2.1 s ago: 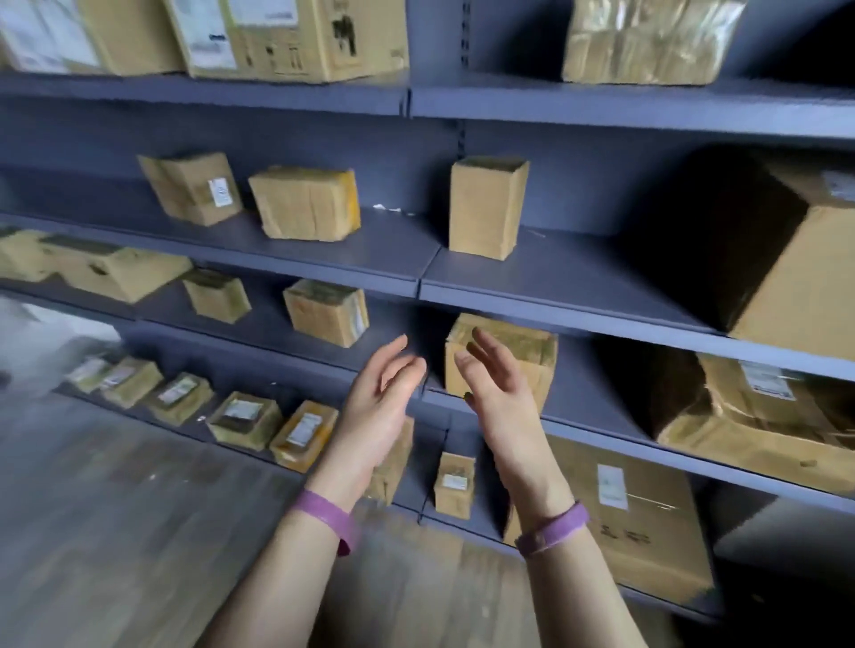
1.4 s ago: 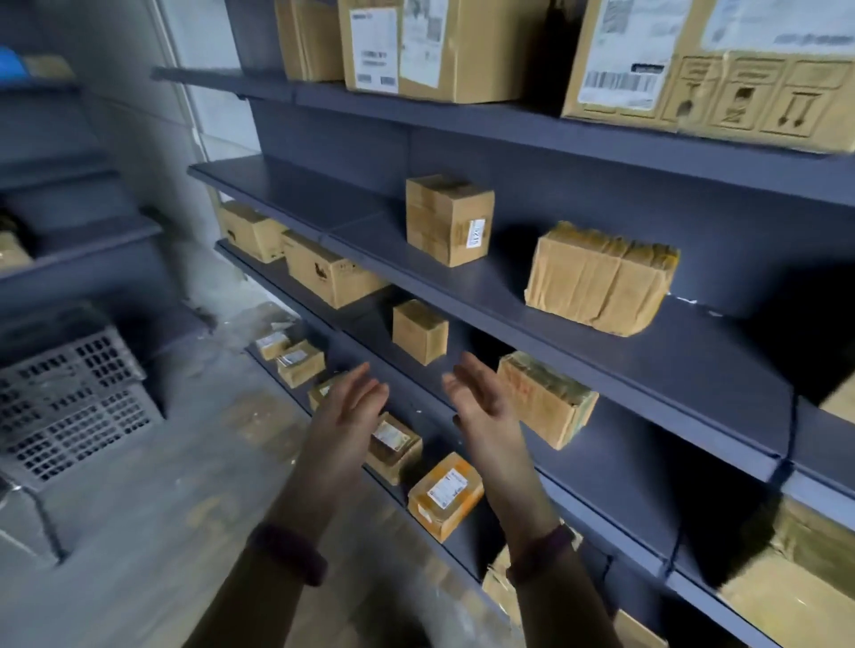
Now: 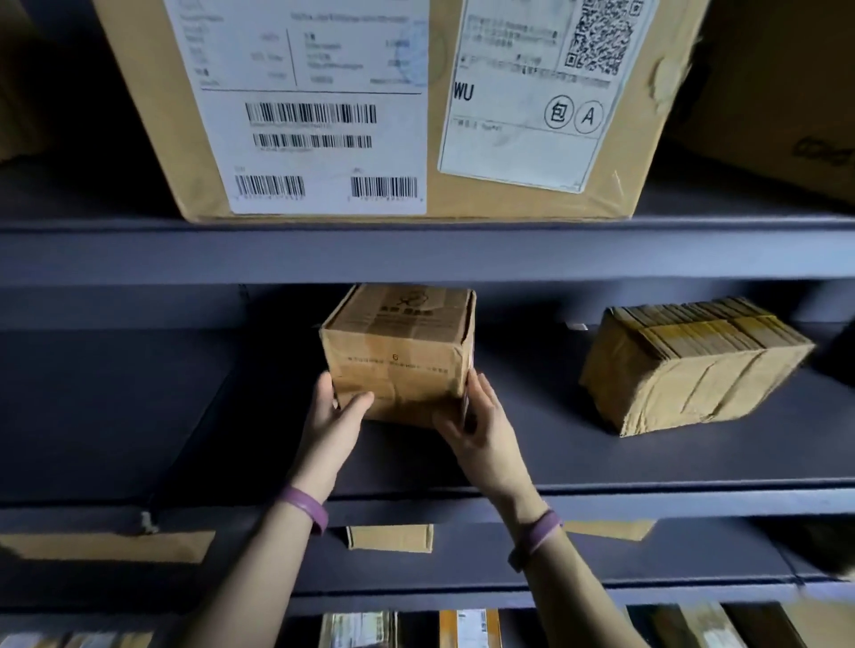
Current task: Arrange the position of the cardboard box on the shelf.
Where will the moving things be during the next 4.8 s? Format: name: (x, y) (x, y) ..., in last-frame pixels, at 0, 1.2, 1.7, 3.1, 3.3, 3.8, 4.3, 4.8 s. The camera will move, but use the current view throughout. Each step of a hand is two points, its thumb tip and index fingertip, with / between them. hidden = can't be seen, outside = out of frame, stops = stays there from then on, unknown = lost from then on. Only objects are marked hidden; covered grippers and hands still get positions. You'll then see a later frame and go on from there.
small cardboard box with tree logo: (399, 351) (439, 362) (415, 370) (396, 379) (388, 378) stops
crumpled box with yellow tape: (695, 363) (695, 363) (695, 363) (695, 363) (695, 363) (695, 363) (677, 365) (658, 368)
left hand: (367, 395)/(359, 372) (353, 414)/(395, 401) (327, 357)/(327, 333) (322, 361)/(341, 379) (314, 345)/(323, 320) (574, 358)/(578, 326) (647, 415)/(616, 387) (596, 399)/(577, 360)
right hand: (434, 416)/(447, 373) (510, 389)/(487, 383) (485, 379)/(486, 344) (454, 354)/(433, 340) (468, 347)/(471, 329) (725, 337)/(735, 305) (745, 411)/(758, 368) (774, 450)/(791, 383)

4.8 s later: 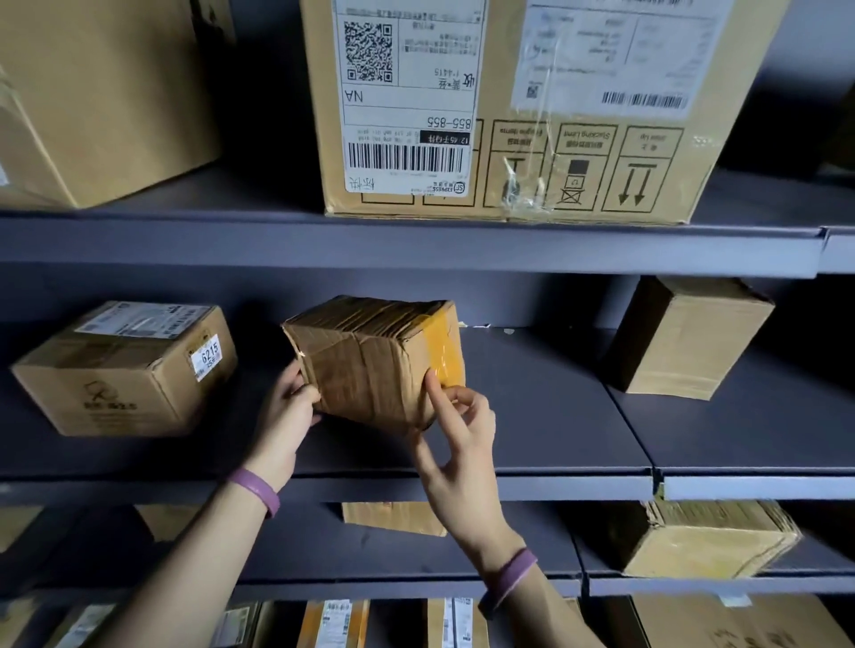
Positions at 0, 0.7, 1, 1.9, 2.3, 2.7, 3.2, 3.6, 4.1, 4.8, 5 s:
crumpled box with yellow tape: (377, 361) (418, 339) (388, 332) (393, 354) (392, 381) (382, 379) (370, 379) stops
narrow plain cardboard box: (688, 337) (688, 337) (688, 337) (688, 337) (688, 337) (688, 337) (688, 337) (688, 337) (665, 340) (680, 344) (691, 350)
left hand: (316, 389)/(313, 353) (340, 406)/(353, 356) (307, 357)/(299, 316) (292, 322)/(309, 316) (323, 352)/(333, 362) (311, 353)/(315, 364) (421, 328)/(443, 319) (646, 384)/(642, 357) (676, 379)/(655, 339) (667, 345)/(669, 328) (673, 336)/(705, 326)
right hand: (417, 432)/(431, 371) (482, 365)/(469, 343) (470, 346)/(468, 329) (486, 335)/(471, 320) (469, 355)/(459, 384) (457, 353)/(448, 386) (593, 386)/(585, 367) (739, 395)/(738, 373) (737, 401)/(728, 357) (778, 355)/(768, 336) (794, 340)/(773, 330)

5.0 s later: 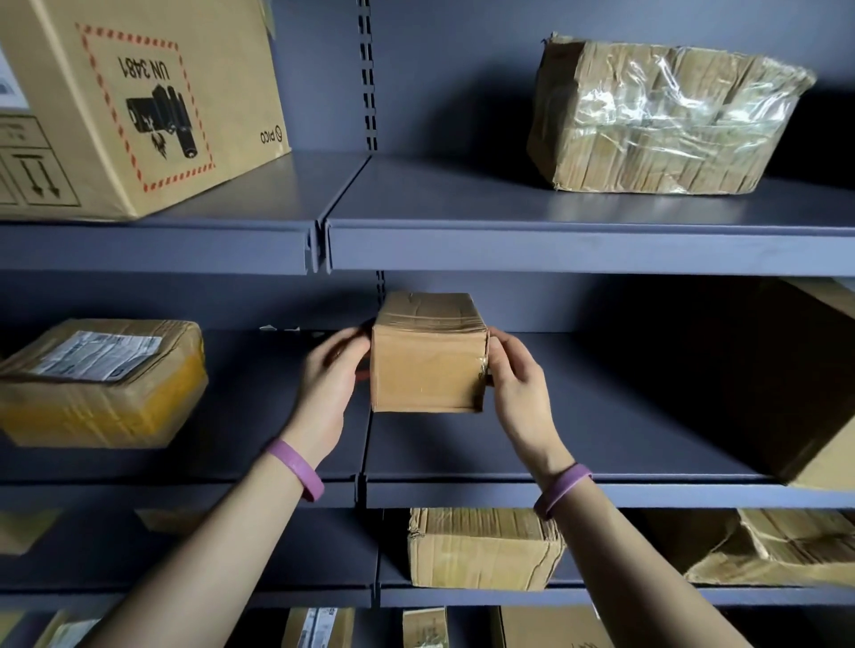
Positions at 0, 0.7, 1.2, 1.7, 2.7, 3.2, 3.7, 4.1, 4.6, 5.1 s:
narrow plain cardboard box: (427, 353) (438, 367) (439, 357) (439, 375) (447, 376) stops
large cardboard box with brown tape: (775, 381) (775, 381) (775, 381) (775, 381) (775, 381) (775, 381) (782, 372) (802, 378) outside outside
left hand: (365, 338)/(376, 328) (372, 322)/(384, 303) (387, 335)/(406, 331) (381, 392)/(409, 401) (730, 399)/(744, 378) outside outside outside outside outside
right hand: (490, 341)/(469, 331) (498, 337)/(480, 326) (496, 344)/(480, 343) (490, 384)/(476, 369) (831, 416)/(798, 391) outside outside outside outside outside

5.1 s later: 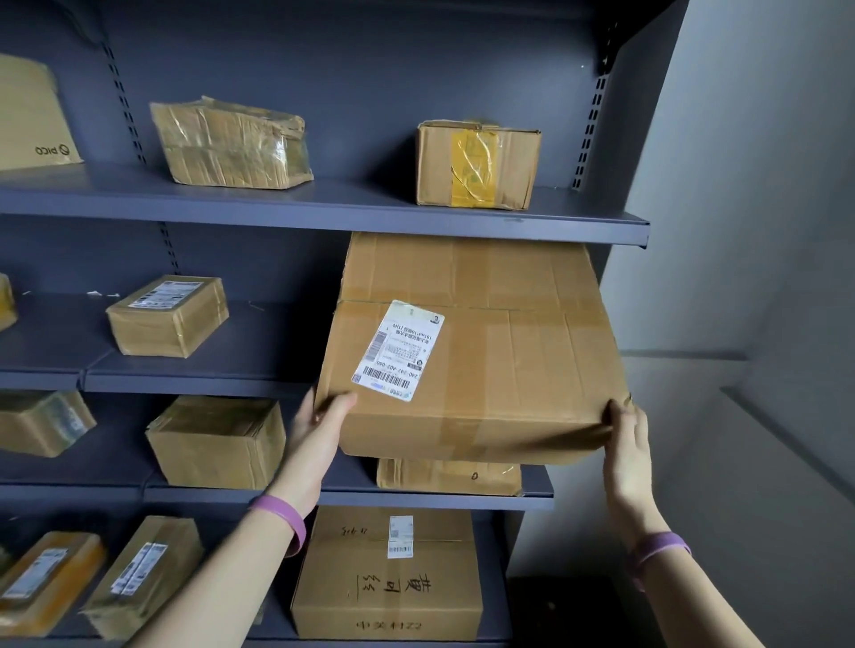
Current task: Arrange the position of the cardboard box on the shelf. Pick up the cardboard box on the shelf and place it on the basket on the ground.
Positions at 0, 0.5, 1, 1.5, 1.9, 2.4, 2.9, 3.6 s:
large cardboard box with brown tape: (470, 347) (463, 336) (464, 327) (482, 325) (482, 325) hidden hidden hidden
left hand: (354, 391)/(349, 380) (370, 284)/(371, 299) (381, 266)/(379, 279) (344, 289)/(335, 291) (124, 356)/(134, 355) outside outside outside
right hand: (620, 404)/(600, 400) (593, 292)/(574, 307) (582, 276)/(566, 295) (528, 294)/(544, 275) (276, 337)/(289, 309) outside outside outside

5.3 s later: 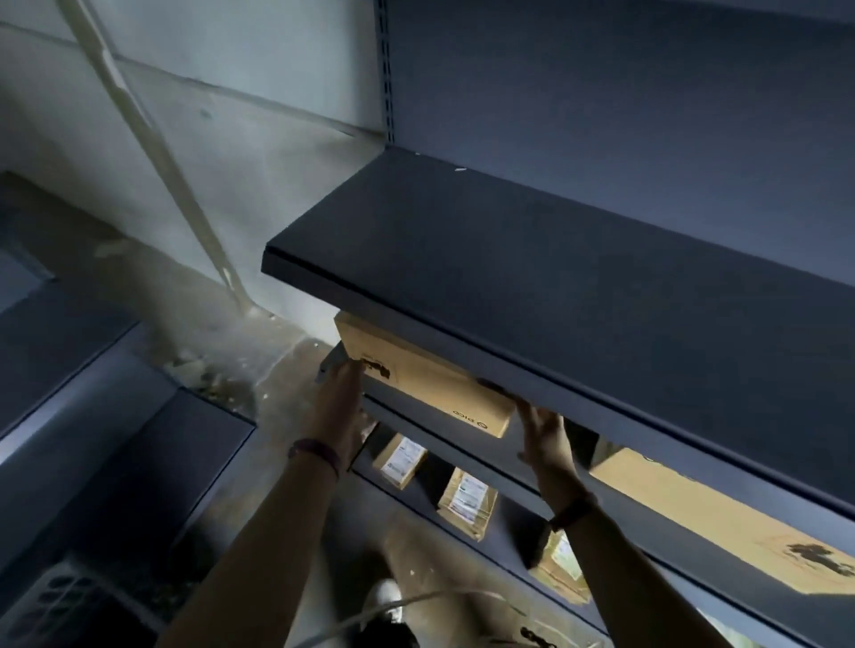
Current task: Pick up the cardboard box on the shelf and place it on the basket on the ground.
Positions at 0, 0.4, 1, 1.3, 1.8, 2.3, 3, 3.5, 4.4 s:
PICO cardboard box with shipping labels: (427, 377) (429, 385) (431, 398) (449, 466) outside outside outside outside outside

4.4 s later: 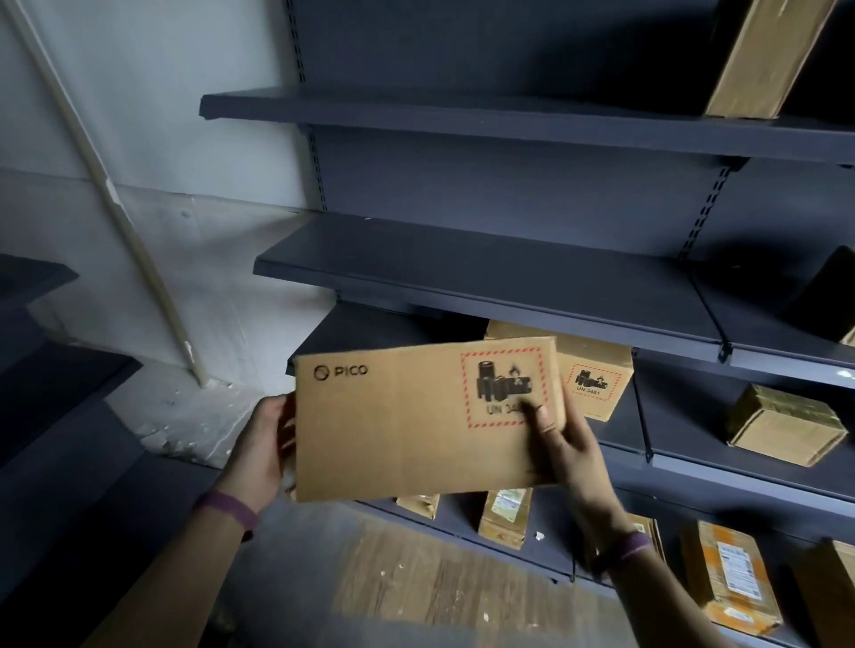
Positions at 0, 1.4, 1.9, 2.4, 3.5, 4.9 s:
PICO cardboard box with shipping labels: (427, 420) (426, 435) (495, 443) (731, 567) hidden hidden
left hand: (296, 395)/(321, 410) (379, 410)/(360, 401) (435, 379)/(427, 368) (681, 460)/(681, 449) unknown
right hand: (531, 409)/(543, 369) (519, 385)/(482, 388) (589, 427)/(570, 423) outside unknown

